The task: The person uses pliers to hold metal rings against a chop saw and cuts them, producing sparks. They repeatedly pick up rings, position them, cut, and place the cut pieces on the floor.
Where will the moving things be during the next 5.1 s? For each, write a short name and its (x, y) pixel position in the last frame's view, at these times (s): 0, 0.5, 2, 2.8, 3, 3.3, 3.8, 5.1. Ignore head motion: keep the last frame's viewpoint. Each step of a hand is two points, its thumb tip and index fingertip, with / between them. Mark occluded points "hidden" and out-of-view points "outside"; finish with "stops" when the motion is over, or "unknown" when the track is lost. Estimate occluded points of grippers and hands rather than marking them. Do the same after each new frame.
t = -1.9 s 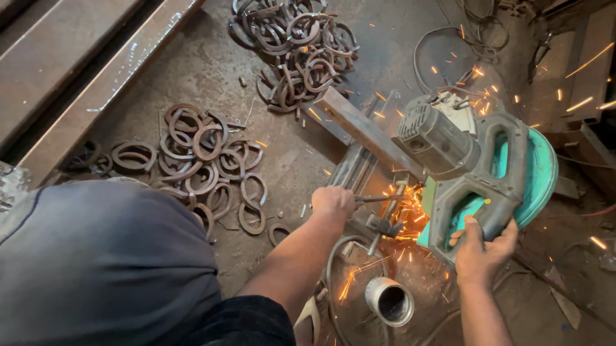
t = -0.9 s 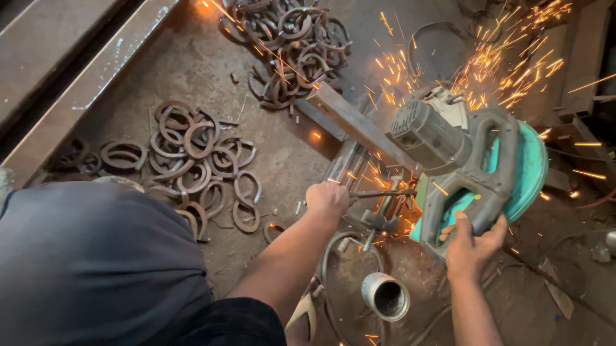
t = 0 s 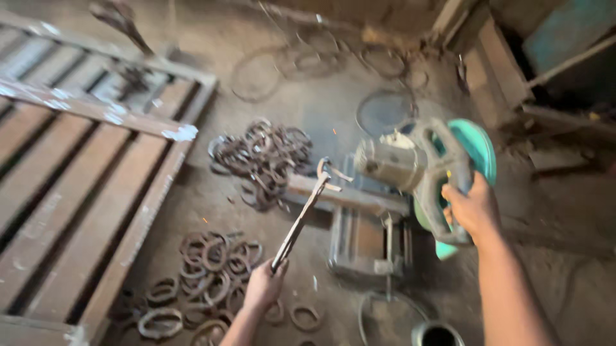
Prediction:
long metal pliers: (298, 226) (284, 241) (58, 285) (101, 291) (99, 291) (91, 293) (85, 303) (217, 239)
left hand: (289, 264)/(282, 272) (292, 253)/(289, 258) outside/(123, 306) (79, 276)/(133, 268) (77, 268)/(128, 262) (67, 273)/(130, 263) (60, 285)/(131, 275) (245, 262)/(252, 264)
right hand: (444, 189)/(452, 181) (447, 195)/(457, 187) (253, 325)/(255, 300) (309, 342)/(305, 322) (311, 336)/(306, 318) (310, 339)/(306, 320) (310, 341)/(305, 321) (168, 303)/(165, 286)

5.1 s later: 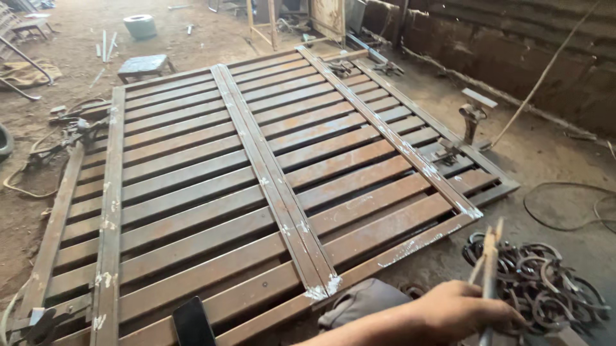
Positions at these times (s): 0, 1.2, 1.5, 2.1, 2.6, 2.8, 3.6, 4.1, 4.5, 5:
long metal pliers: (489, 284) outside outside outside outside outside outside outside outside outside
left hand: (510, 318)/(505, 329) outside (431, 301)/(437, 295) (448, 293)/(423, 294) (419, 334)/(416, 311) (420, 329)/(417, 307) (434, 328)/(429, 314) (443, 327)/(437, 315) (437, 322)/(431, 310) (428, 316)/(422, 301)
right hand: (394, 305)/(392, 294) outside/(423, 336) outside outside outside outside outside outside outside outside

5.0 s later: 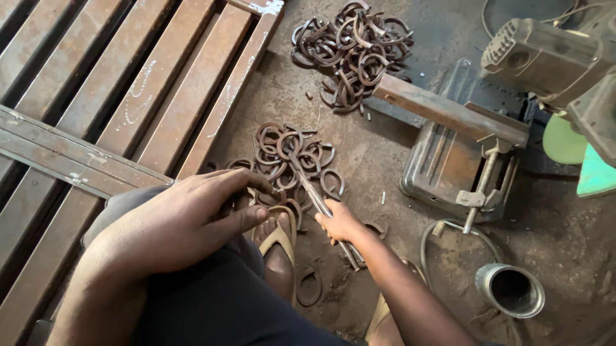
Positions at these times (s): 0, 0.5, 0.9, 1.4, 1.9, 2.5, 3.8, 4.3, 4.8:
long metal pliers: (321, 206) (314, 170) (274, 171) (217, 145) (208, 228) (264, 220) (98, 178) (226, 154) (341, 189)
rusty oval metal ring: (289, 145) (302, 82) outside (430, 156) (394, 189) (378, 193) (302, 172) (409, 112) (538, 158)
left hand: (261, 217)/(259, 190) (274, 192)/(260, 174) (298, 198)/(281, 188) (248, 179)/(243, 189) (229, 248)/(241, 198) (263, 276)/(259, 232) (109, 175)/(106, 138) (223, 201)/(224, 164) (288, 245)/(304, 224)
right hand: (317, 216)/(320, 215) (312, 200)/(325, 186) (292, 264)/(315, 203) (417, 155)/(416, 146) (383, 194)/(386, 186) (371, 201)/(372, 194) (316, 179)/(308, 172) (431, 105)/(425, 96) (605, 148)/(589, 125)

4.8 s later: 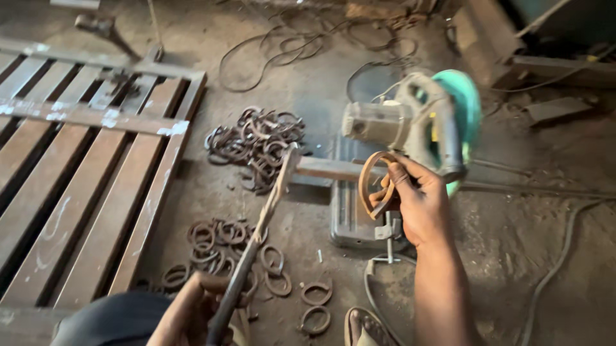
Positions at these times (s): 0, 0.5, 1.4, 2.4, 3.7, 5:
long metal pliers: (252, 248) (296, 265) (300, 267) (334, 247) (366, 198) (364, 216)
rusty oval metal ring: (378, 185) (378, 196) (372, 201) (397, 219) (405, 180) (391, 183)
left hand: (215, 311)/(229, 288) (262, 330)/(265, 300) (271, 326)/(258, 307) (321, 256)/(303, 267) (365, 201)/(352, 209) (356, 236)/(352, 240)
right hand: (392, 167)/(384, 157) (396, 182)/(386, 173) (387, 184)/(380, 179) (406, 207)/(402, 207) (425, 129)/(435, 118) (429, 144)/(444, 119)

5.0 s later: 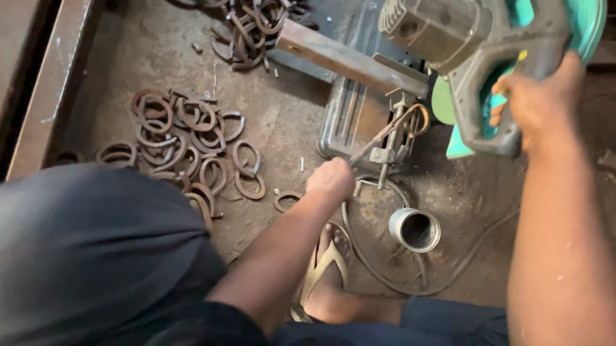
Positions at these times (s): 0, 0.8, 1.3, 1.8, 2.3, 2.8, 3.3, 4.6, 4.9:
long metal pliers: (366, 151) (328, 156) (337, 169) (367, 159) (374, 148) (378, 146) (379, 146) (327, 159) (314, 154)
teal and grey chop saw: (501, 53) (512, 76) (521, 77) (512, 73) (494, 48) (466, 45) (467, 48) (486, 44) (498, 54)
rusty oval metal ring: (417, 120) (389, 145) (394, 141) (423, 131) (420, 109) (416, 105) (417, 109) (385, 126) (375, 136)
left hand: (350, 175)/(341, 175) (314, 170)/(305, 162) (329, 184)/(311, 185) (357, 174)/(338, 178) (368, 166)/(351, 174) (371, 166)/(358, 176) (371, 166)/(356, 175) (314, 179)/(303, 179) (299, 173)/(285, 166)
right hand: (501, 86)/(544, 53) (519, 73)/(526, 76) (525, 74)/(534, 73) (523, 73)/(549, 55) (492, 76)/(515, 66) (481, 90)/(507, 77) (478, 93)/(507, 82) (508, 62)/(545, 36) (508, 60)/(516, 62)

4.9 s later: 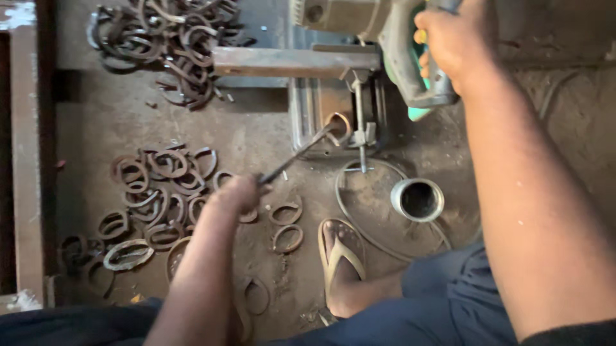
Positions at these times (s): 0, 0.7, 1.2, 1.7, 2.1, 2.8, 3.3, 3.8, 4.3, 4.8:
long metal pliers: (284, 165) (295, 147) (318, 111) (313, 112) (313, 111) (321, 113) (319, 114) (319, 120) stops
teal and grey chop saw: (395, 27) (396, 25) (386, 12) (372, 18) (380, 16) (372, 6) outside outside (371, 1) (373, 2)
rusty oval metal ring: (337, 128) (354, 111) (364, 85) (349, 83) (350, 79) (349, 73) (345, 70) (349, 72) (352, 75) (353, 75)
left hand: (275, 190)/(262, 185) (283, 161)/(266, 173) (314, 115)/(296, 122) (308, 120)/(302, 124) (307, 122)/(302, 127) (315, 127)/(311, 134) (318, 128)/(312, 141) (317, 131)/(311, 145) (311, 135)/(310, 144) (317, 132)/(310, 142)
right hand: (420, 21)/(430, 18) (416, 25)/(429, 12) (405, 17)/outside (398, 53)/(420, 27) (404, 59)/(429, 28) (399, 51)/(425, 26) (398, 43)/(423, 16) (401, 44)/(427, 19) (397, 48)/(426, 24) (400, 53)/(429, 30)

